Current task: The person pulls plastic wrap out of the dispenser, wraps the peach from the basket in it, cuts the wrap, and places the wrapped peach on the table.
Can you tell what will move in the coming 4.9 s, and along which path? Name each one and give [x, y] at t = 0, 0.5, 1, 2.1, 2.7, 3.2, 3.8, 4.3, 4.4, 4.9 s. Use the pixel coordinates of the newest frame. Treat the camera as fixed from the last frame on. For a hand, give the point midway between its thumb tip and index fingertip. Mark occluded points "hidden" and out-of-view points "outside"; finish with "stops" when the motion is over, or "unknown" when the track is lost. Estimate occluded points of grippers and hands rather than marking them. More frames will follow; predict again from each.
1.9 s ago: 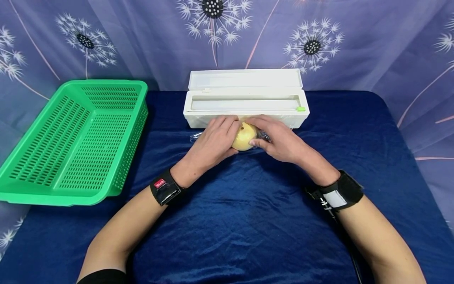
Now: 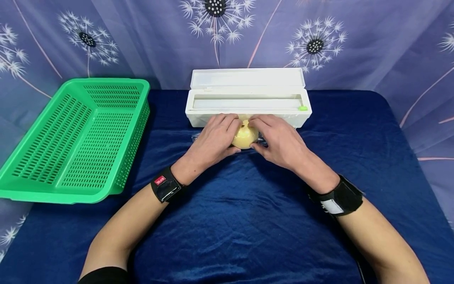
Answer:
clear plastic wrap: [260, 136] [260, 137] [260, 137] [260, 137] [260, 137] [259, 137] [257, 135] [252, 134] stops

